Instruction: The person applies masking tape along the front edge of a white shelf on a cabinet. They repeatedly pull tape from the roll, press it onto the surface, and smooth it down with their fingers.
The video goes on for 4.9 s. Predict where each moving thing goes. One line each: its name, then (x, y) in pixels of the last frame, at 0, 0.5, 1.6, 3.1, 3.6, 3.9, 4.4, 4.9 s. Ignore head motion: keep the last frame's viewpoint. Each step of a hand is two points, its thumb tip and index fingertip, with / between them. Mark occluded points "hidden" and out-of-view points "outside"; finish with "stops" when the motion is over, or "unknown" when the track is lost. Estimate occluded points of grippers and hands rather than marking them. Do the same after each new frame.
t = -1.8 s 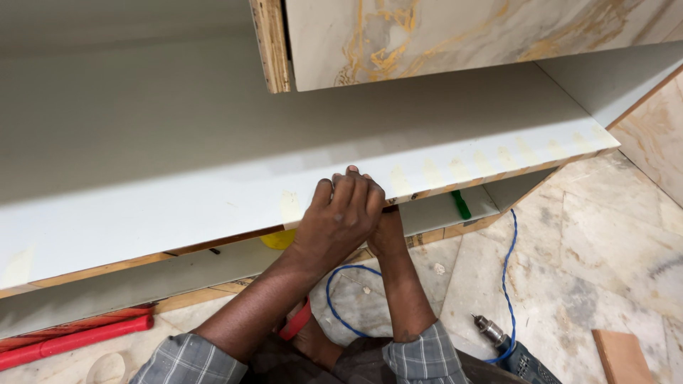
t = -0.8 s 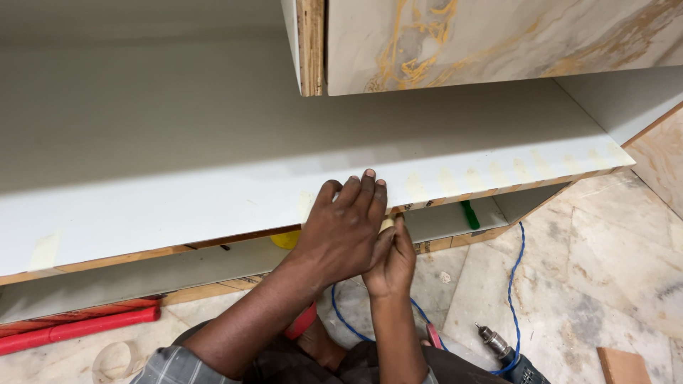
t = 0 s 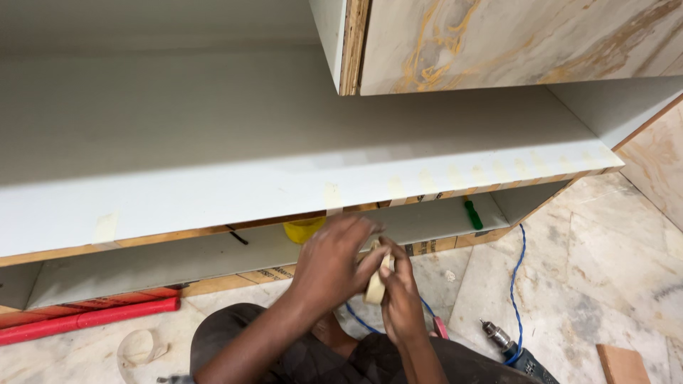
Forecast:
roll of cream masking tape: (377, 279) (373, 284) (370, 255) (357, 255) hidden hidden hidden (367, 221)
left hand: (386, 253)/(376, 230) (372, 246)/(360, 245) (368, 180)/(356, 181) (351, 205)/(362, 190) (355, 203)/(362, 179) (360, 195)/(361, 182) (365, 192)/(359, 186) (369, 218)/(363, 181)
right hand: (385, 269)/(386, 239) (381, 269)/(391, 234) (385, 229)/(375, 215) (368, 224)/(355, 229) (364, 208)/(355, 201) (364, 202)/(357, 197) (353, 194)/(349, 187) (379, 217)/(368, 203)

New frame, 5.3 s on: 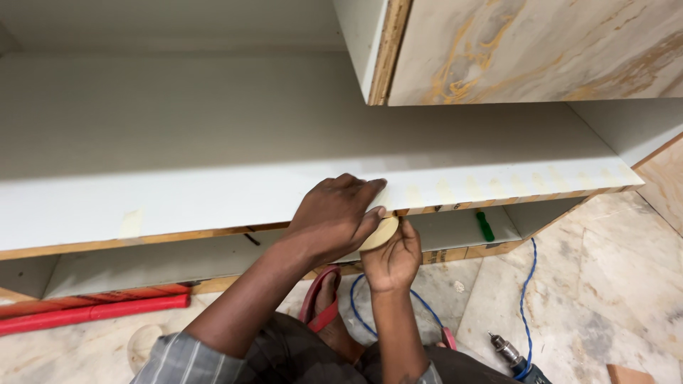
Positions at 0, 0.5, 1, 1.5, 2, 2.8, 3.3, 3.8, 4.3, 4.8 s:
roll of cream masking tape: (380, 233) (362, 297) (323, 288) (324, 275) (321, 274) (318, 264) (323, 257) (328, 251) (333, 244) (319, 265)
left hand: (379, 210)/(375, 181) (362, 281)/(352, 256) (323, 219)/(314, 223) (325, 195)/(315, 200) (326, 189)/(308, 151) (316, 229)/(314, 200) (313, 207)/(311, 192) (318, 202)/(312, 198) (310, 238)/(308, 198) (314, 269)/(313, 244)
right hand: (405, 223)/(393, 203) (366, 295)/(368, 259) (322, 271)/(338, 241) (330, 251)/(331, 235) (328, 251)/(329, 233) (324, 232)/(315, 234) (334, 225)/(328, 219) (304, 210)/(302, 201) (355, 220)/(336, 209) (327, 256)/(321, 234)

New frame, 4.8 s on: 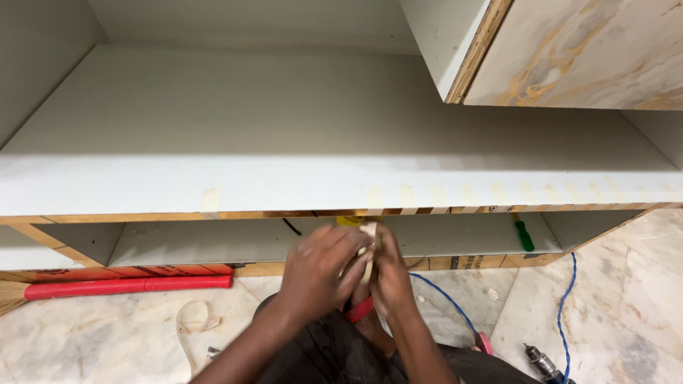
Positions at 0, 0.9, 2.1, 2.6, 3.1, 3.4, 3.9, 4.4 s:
roll of cream masking tape: (368, 254) (347, 273) (333, 261) hidden hidden hidden hidden (334, 223)
left hand: (368, 256)/(368, 232) (348, 190)/(338, 196) (353, 202)/(342, 181) (334, 205)/(340, 187) (342, 199)/(339, 187) (344, 196)/(339, 191) (345, 195)/(341, 189) (329, 212)/(332, 179)
right hand: (373, 247)/(368, 226) (354, 249)/(351, 233) (347, 234)/(334, 237) (346, 217)/(344, 205) (355, 215)/(352, 207) (348, 209)/(346, 200) (370, 203)/(359, 196) (370, 196)/(356, 183)

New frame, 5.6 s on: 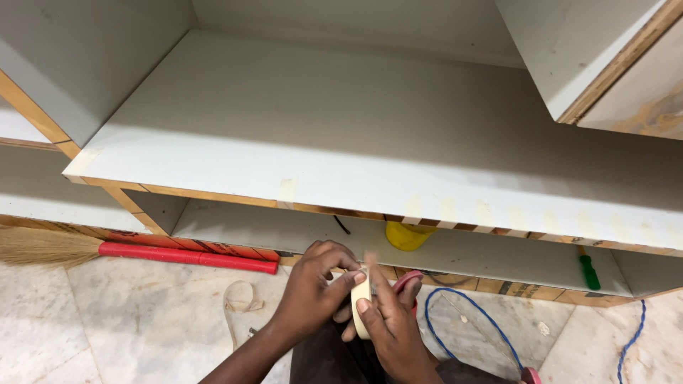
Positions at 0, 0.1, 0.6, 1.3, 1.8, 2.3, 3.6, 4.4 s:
roll of cream masking tape: (362, 304) (368, 298) (372, 305) (376, 290) (375, 279) (371, 281) (374, 255) hidden
left hand: (363, 275)/(354, 270) (363, 267)/(353, 264) (386, 206)/(375, 210) (389, 194)/(378, 195) (392, 196)/(371, 156) (369, 223)/(379, 198) (369, 233)/(380, 199) (384, 204)/(379, 198)
right hand: (364, 298)/(370, 253) (372, 292)/(390, 251) (382, 286)/(381, 262) (387, 273)/(383, 251) (387, 255)/(375, 253) (386, 248)/(374, 255) (382, 228)/(377, 220) (399, 204)/(389, 201)

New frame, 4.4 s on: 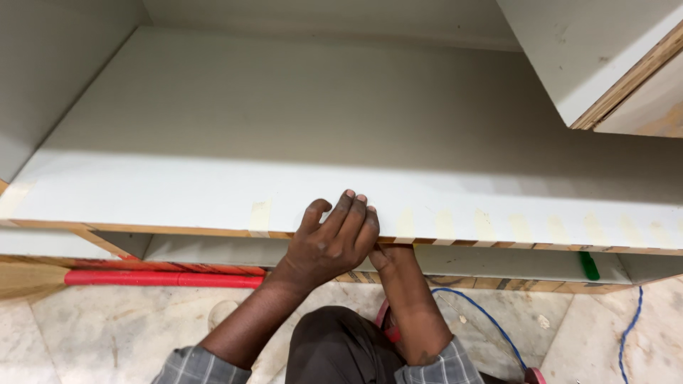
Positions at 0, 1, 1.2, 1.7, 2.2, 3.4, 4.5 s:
roll of cream masking tape: hidden (330, 306) (327, 296) (329, 291) (327, 283) hidden (303, 310)
left hand: (369, 220)/(363, 214) (335, 228)/(324, 231) (340, 211)/(327, 215) (343, 206)/(330, 207) (344, 200)/(331, 163) (329, 217)/(326, 203) (300, 281)/(290, 282)
right hand: (386, 211)/(376, 207) (335, 292)/(354, 255) (338, 279)/(348, 250) (338, 271)/(343, 248) (338, 265)/(337, 248) (352, 231)/(354, 217) (301, 314)/(320, 255)

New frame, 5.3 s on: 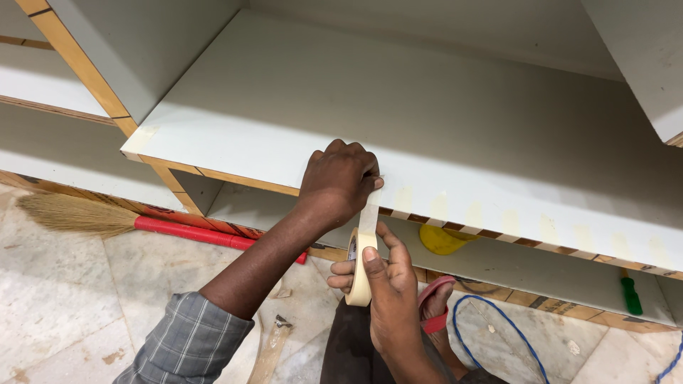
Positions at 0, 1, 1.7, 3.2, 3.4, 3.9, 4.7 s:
roll of cream masking tape: (360, 267) (349, 262) (350, 270) hidden (354, 233) (421, 307) (594, 329)
left hand: (379, 180)/(370, 182) (375, 177)/(373, 162) (352, 202)/(369, 187) (369, 190)/(367, 178) (367, 187)/(363, 180) (340, 194)/(359, 170) (454, 239)/(434, 181)
right hand: (373, 248)/(373, 229) (366, 235)/(355, 235) (362, 241)/(351, 247) (382, 181)/(368, 178) (382, 202)/(371, 197) (406, 324)/(415, 281) (529, 332)/(606, 294)

